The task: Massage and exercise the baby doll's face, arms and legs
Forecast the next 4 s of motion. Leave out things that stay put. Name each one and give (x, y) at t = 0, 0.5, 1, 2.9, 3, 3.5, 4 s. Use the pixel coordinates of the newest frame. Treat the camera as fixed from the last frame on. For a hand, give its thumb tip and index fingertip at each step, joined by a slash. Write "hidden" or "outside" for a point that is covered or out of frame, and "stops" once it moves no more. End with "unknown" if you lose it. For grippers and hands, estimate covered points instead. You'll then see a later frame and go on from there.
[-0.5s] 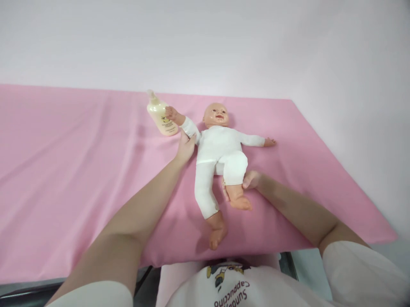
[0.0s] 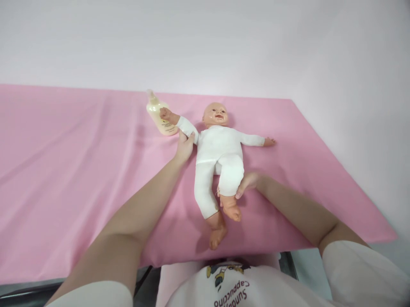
right hand: (237, 200)/(219, 198) (242, 198)/(223, 198) (242, 154)/(230, 165) (242, 209)/(229, 204) (248, 207)/(233, 205) (244, 151)/(232, 158) (238, 148)/(229, 156)

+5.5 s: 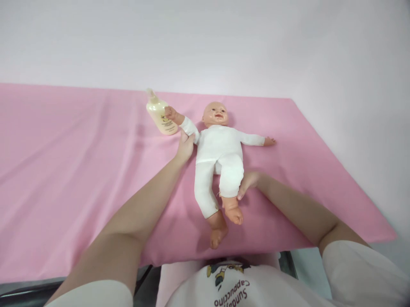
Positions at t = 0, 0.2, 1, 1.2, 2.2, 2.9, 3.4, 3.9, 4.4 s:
left hand: (194, 133)/(193, 126) (195, 133)/(191, 126) (206, 140)/(208, 132) (206, 140)/(207, 132) (199, 136)/(197, 127) (195, 136)/(195, 127) (197, 135)/(197, 128) (204, 141)/(209, 134) (205, 139)/(207, 131)
right hand: (240, 201)/(222, 199) (241, 201)/(223, 198) (240, 152)/(229, 160) (239, 153)/(228, 162) (242, 209)/(224, 202) (244, 203)/(226, 197) (254, 172)/(234, 181) (239, 148)/(228, 161) (239, 149)/(229, 162)

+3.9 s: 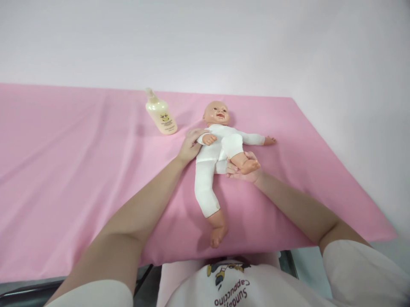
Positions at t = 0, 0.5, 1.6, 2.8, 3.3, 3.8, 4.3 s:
left hand: (204, 140)/(209, 133) (205, 138)/(207, 131) (195, 132)/(189, 126) (205, 138)/(210, 133) (199, 132)/(197, 128) (195, 129)/(192, 125) (194, 129)/(192, 125)
right hand: (239, 147)/(228, 161) (240, 148)/(229, 161) (237, 205)/(224, 200) (238, 147)/(228, 158) (244, 179)/(225, 182) (240, 207)/(222, 204) (241, 200)/(222, 201)

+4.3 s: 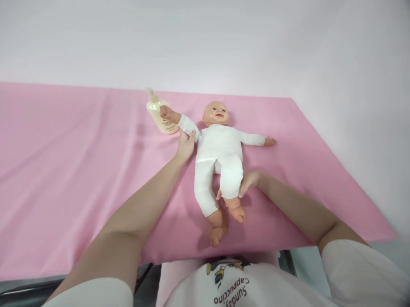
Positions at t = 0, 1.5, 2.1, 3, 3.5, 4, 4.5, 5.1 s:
left hand: (194, 129)/(192, 125) (204, 137)/(206, 128) (200, 133)/(197, 126) (204, 136)/(205, 130) (205, 139)/(210, 131) (204, 140)/(210, 132) (202, 134)/(201, 127) (202, 134)/(199, 126)
right hand: (241, 200)/(222, 201) (244, 157)/(227, 164) (245, 205)/(224, 198) unknown

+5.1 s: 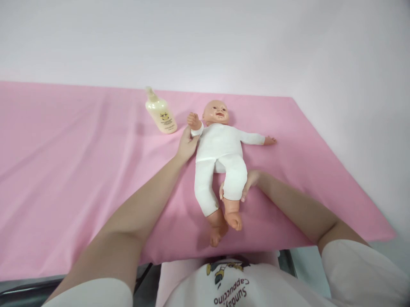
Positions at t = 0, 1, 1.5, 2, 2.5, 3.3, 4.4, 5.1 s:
left hand: (202, 133)/(199, 126) (203, 136)/(208, 129) (204, 138)/(209, 131) (205, 135)/(206, 128) (204, 133)/(205, 126) (205, 135)/(205, 128) (203, 139)/(210, 130) (204, 135)/(205, 127)
right hand: (246, 207)/(225, 201) (242, 153)/(229, 166) (238, 147)/(230, 165) (242, 173)/(226, 181) (242, 199)/(224, 195) (249, 188)/(229, 192) (236, 144)/(232, 161) unknown

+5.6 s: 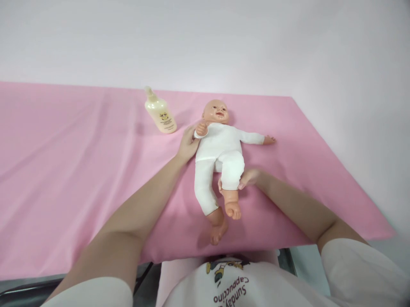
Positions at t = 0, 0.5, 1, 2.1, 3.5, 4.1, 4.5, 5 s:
left hand: (204, 133)/(204, 125) (203, 135)/(204, 126) (201, 138)/(208, 132) (202, 133)/(202, 126) (204, 137)/(207, 129) (205, 139)/(210, 133) (205, 137)/(207, 130) (201, 132)/(199, 126)
right hand: (228, 188)/(228, 184) (244, 174)/(229, 180) (239, 139)/(234, 155) unknown

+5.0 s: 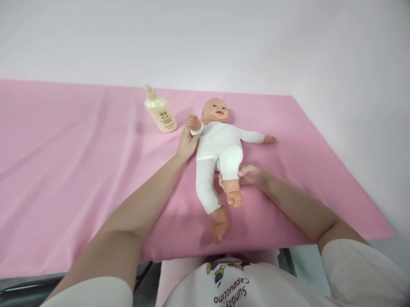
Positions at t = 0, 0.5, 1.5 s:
left hand: (201, 131)/(199, 125) (197, 130)/(194, 126) (205, 143)/(213, 133)
right hand: (237, 174)/(224, 181) (235, 177)/(224, 182) (236, 141)/(230, 155)

